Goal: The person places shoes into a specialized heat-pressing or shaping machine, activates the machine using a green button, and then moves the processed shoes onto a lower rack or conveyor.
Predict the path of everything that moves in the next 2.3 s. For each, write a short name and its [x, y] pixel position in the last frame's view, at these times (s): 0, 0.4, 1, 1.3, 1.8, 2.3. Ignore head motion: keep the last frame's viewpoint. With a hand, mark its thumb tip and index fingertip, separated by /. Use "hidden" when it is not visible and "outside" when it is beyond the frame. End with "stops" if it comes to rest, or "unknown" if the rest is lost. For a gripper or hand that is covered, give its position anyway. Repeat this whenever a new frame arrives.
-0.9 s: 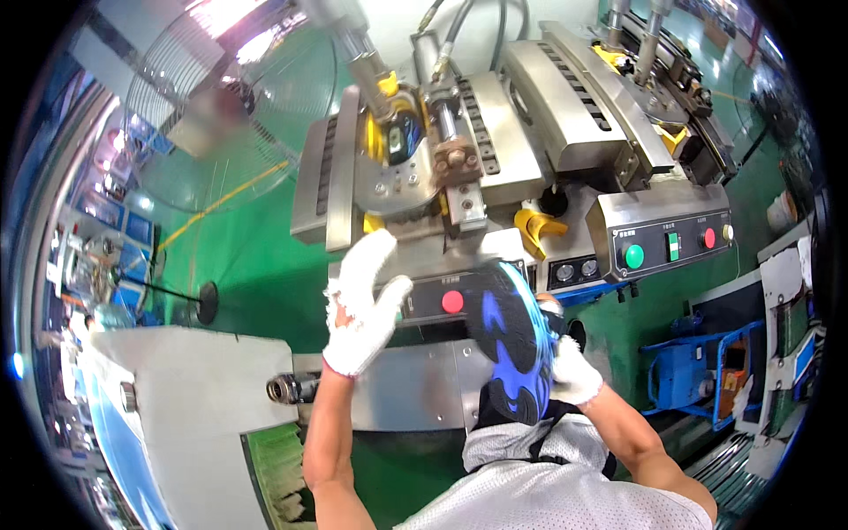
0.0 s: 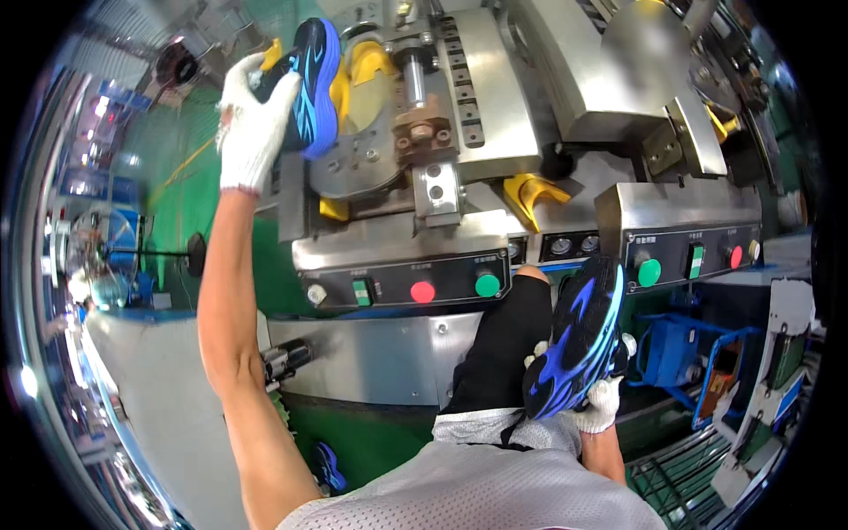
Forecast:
black and blue sneaker: [580, 338] [484, 249] [384, 60] [352, 75] [349, 87] hidden
black and blue sneaker: [306, 87] [328, 384] [349, 370] [346, 367] [362, 381] [661, 399]
left hand: [290, 82]/[253, 64] [342, 383]/[323, 373] [383, 389]/[368, 379] [378, 383]/[365, 374] [363, 377]/[354, 367] [602, 397]/[608, 376]
right hand: [591, 387]/[563, 331] [491, 296]/[503, 247] [376, 68]/[388, 54] [338, 90]/[364, 61] [467, 311]/[464, 266] [549, 421]/[606, 383]

